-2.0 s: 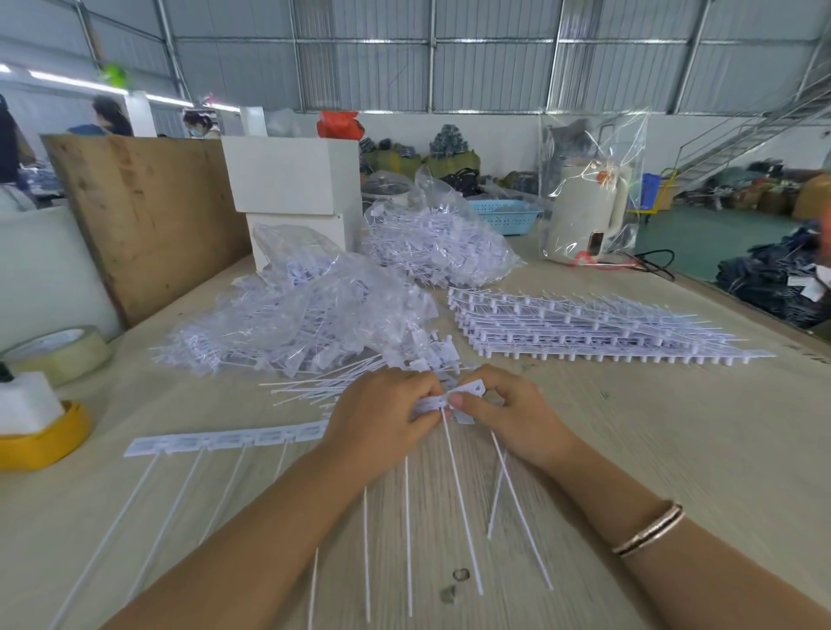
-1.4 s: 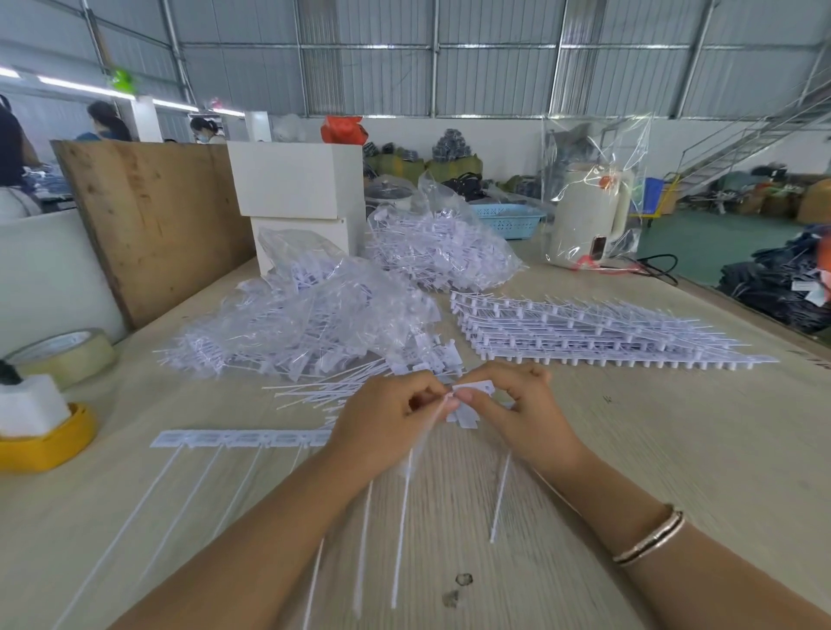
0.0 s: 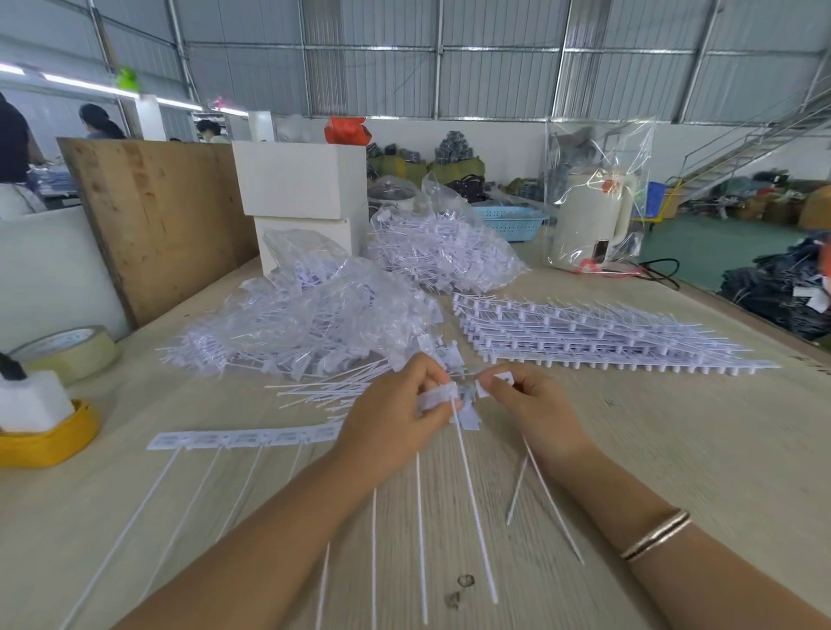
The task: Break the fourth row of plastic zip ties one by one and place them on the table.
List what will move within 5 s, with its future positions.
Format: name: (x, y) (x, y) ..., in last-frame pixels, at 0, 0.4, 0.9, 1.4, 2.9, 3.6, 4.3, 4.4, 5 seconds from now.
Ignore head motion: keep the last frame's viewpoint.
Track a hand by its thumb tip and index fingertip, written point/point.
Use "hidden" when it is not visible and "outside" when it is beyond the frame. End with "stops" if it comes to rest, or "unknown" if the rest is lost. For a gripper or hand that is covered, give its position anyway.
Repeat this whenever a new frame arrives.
row of white plastic zip ties: (305, 435) (303, 437) (317, 432) (330, 434) (312, 441) (326, 435) (330, 433) (330, 434) (318, 431)
white plastic zip tie: (530, 452) (527, 446) (495, 478) (495, 478) (495, 478) (495, 478) (495, 478) (495, 478) hidden
white plastic zip tie: hidden hidden hidden hidden (513, 469) (512, 486) (512, 486) (512, 486) hidden
left hand: (460, 401)/(448, 390) (460, 399)/(417, 412) (433, 405)/(442, 394) (462, 417)/(449, 397) (459, 427)/(444, 417) (460, 421)/(437, 400) (456, 419)/(446, 406) (456, 419)/(449, 410) (453, 414)/(419, 404)
right hand: (481, 376)/(470, 384) (526, 373)/(507, 366) (471, 367)/(456, 381) (451, 398)/(456, 416) (463, 391)/(464, 393) (434, 408)/(435, 420) (444, 406)/(450, 412) (446, 406)/(448, 409) (481, 383)/(480, 395)

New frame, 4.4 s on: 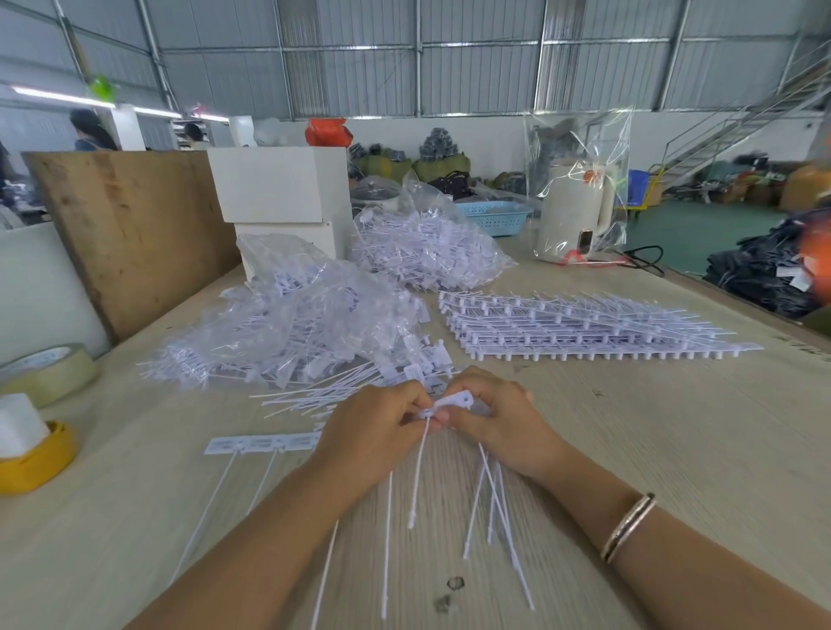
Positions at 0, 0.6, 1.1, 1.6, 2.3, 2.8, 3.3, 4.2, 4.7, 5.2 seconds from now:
row of white plastic zip ties: (316, 442) (303, 439) (318, 429) (332, 421) (348, 422) (347, 423) (344, 420) (391, 414) stops
left hand: (443, 419)/(436, 410) (440, 414)/(406, 405) (410, 409)/(423, 397) (422, 411)/(439, 388) (434, 407)/(436, 391) (441, 396)/(446, 400) (444, 406)/(422, 386) (444, 406)/(442, 383) (434, 406)/(432, 389) (443, 407)/(455, 393)
right hand: (432, 406)/(434, 409) (468, 380)/(466, 393) (441, 384)/(431, 393) (441, 391)/(443, 412) (434, 400)/(434, 404) (439, 387)/(433, 394) (453, 395)/(456, 393) (455, 383)/(457, 402) (430, 404)/(427, 406) (437, 393)/(429, 409)

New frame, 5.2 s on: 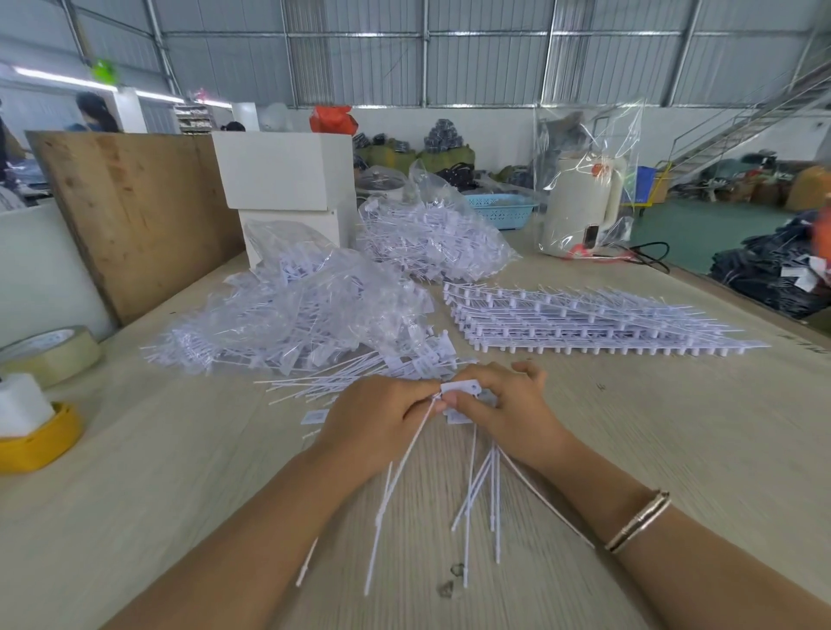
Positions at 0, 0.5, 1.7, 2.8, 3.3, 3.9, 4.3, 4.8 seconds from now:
row of white plastic zip ties: (392, 405) (375, 405) (425, 397) (416, 392) (411, 400) (432, 398) (432, 395) (432, 388)
left hand: (448, 398)/(460, 383) (444, 391)/(440, 372) (438, 407)/(442, 378) (440, 372)/(452, 376) (446, 399)/(443, 379) (450, 406)/(461, 373) (439, 400)/(442, 380) (439, 387)/(447, 375)
right hand: (442, 384)/(434, 399) (458, 373)/(462, 383) (474, 367)/(474, 390) (453, 367)/(447, 376) (456, 392)/(451, 366) (459, 375)/(461, 394) (443, 379)/(449, 399) (443, 376)/(443, 374)

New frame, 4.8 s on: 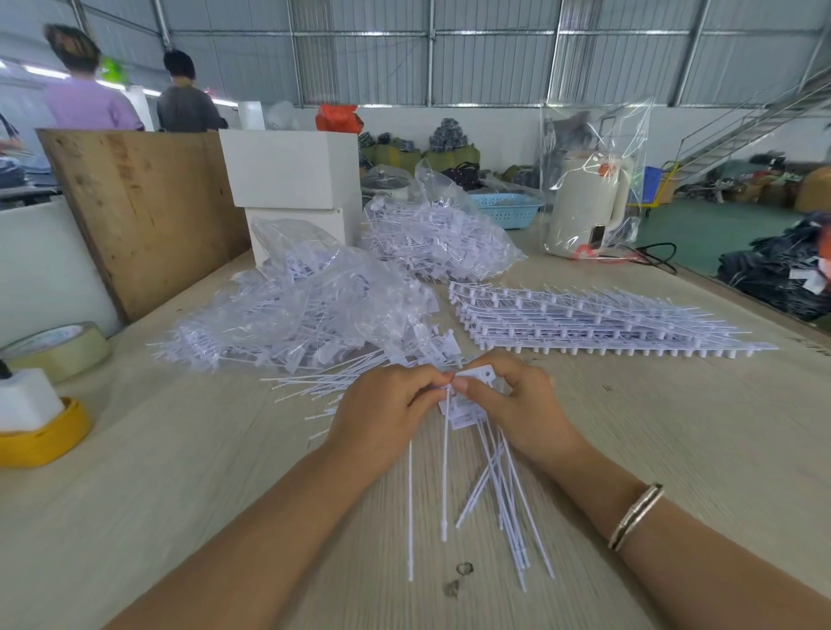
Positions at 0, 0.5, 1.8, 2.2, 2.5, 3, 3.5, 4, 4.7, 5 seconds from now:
bunch of loose white zip ties: (493, 468) (493, 468) (493, 468) (493, 468) (493, 468) (493, 468) (493, 468) (483, 448) (429, 416) (426, 419)
left hand: (445, 386)/(454, 374) (445, 381)/(458, 386) (438, 403)/(455, 375) (447, 391)/(446, 374) (450, 386)/(447, 376) (430, 357)/(451, 364) (416, 398)/(447, 375) (456, 406)/(418, 424) (437, 433)/(404, 424) (417, 419)/(409, 405)
right hand: (450, 375)/(451, 374) (456, 369)/(457, 376) (470, 366)/(469, 385) (449, 374)/(452, 387) (453, 376)/(452, 381) (472, 358)/(471, 371) (462, 368)/(471, 357) (498, 411)/(489, 412) (524, 378)/(497, 354) (542, 374)/(518, 360)

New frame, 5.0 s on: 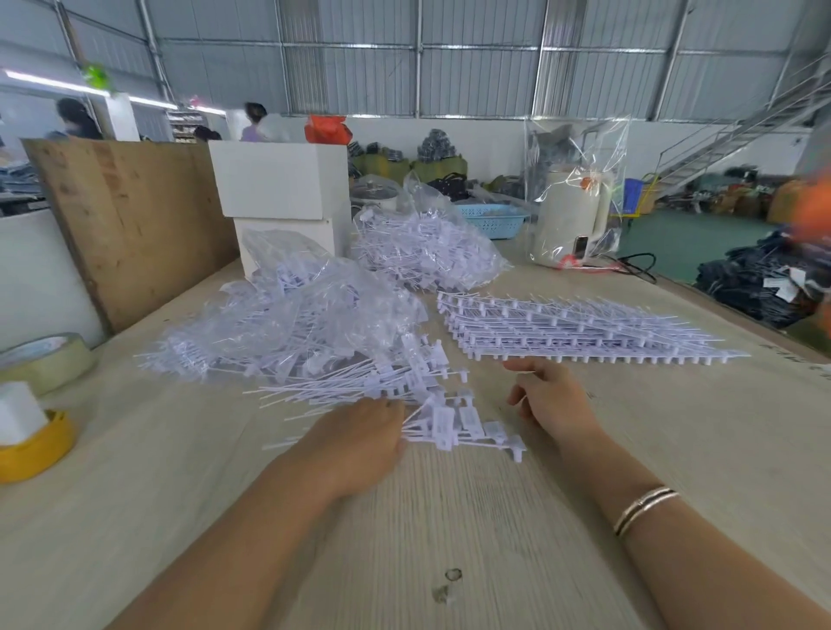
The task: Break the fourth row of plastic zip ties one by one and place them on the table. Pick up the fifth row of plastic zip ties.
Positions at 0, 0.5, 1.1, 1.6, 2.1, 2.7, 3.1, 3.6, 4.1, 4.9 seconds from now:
row of white plastic zip ties: hidden hidden hidden hidden (597, 316) (581, 317) (555, 340) (559, 338) (499, 358) (462, 398)
bunch of loose white zip ties: (415, 426) (388, 387) (392, 390) (378, 378) stops
left hand: (407, 427)/(399, 412) (360, 371)/(364, 355) (391, 400)/(390, 351) (396, 394)/(412, 379) (516, 317)/(531, 313) (535, 327)/(540, 315) (504, 309)/(520, 308) (520, 322)/(521, 326) (470, 296)/(483, 307) (448, 322)/(456, 343)
right hand: (528, 381)/(505, 368) (529, 374)/(508, 364) (519, 381)/(498, 371) (507, 379)/(486, 372) (535, 367)/(519, 359) (523, 364)/(520, 333) (526, 360)/(514, 336) (570, 375)/(570, 341) (573, 299)/(555, 337) (519, 333)/(509, 307)

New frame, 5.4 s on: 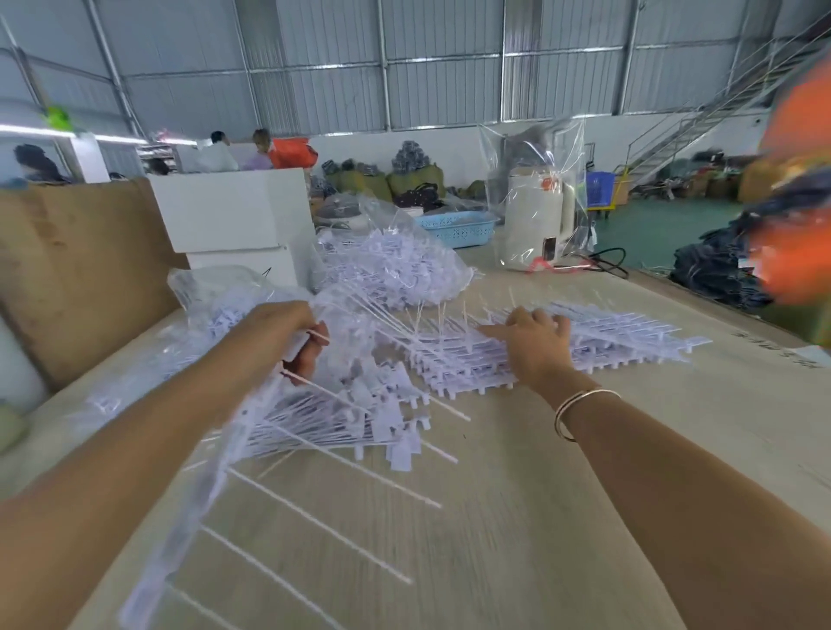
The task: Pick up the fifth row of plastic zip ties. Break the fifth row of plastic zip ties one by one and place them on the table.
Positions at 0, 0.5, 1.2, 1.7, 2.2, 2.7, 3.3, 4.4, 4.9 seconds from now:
row of white plastic zip ties: (257, 405) (267, 405) (264, 491) (235, 504) (233, 500) (229, 501) (209, 506) (232, 502) (249, 493)
left hand: (317, 319)/(321, 350) (319, 380)/(313, 396) (428, 443)/(420, 408) (416, 456)/(419, 436) (413, 445)/(409, 444) (410, 433)/(404, 441) (409, 448)/(380, 456) (399, 446)/(398, 429) (393, 439)/(397, 429)
right hand: (518, 348)/(477, 320) (511, 311)/(488, 304) (420, 401)/(414, 402) (410, 453)/(423, 465) (407, 438)/(422, 449) (407, 426)/(419, 441) (414, 440)/(425, 455) (399, 443)/(395, 448) (400, 431)/(393, 434)

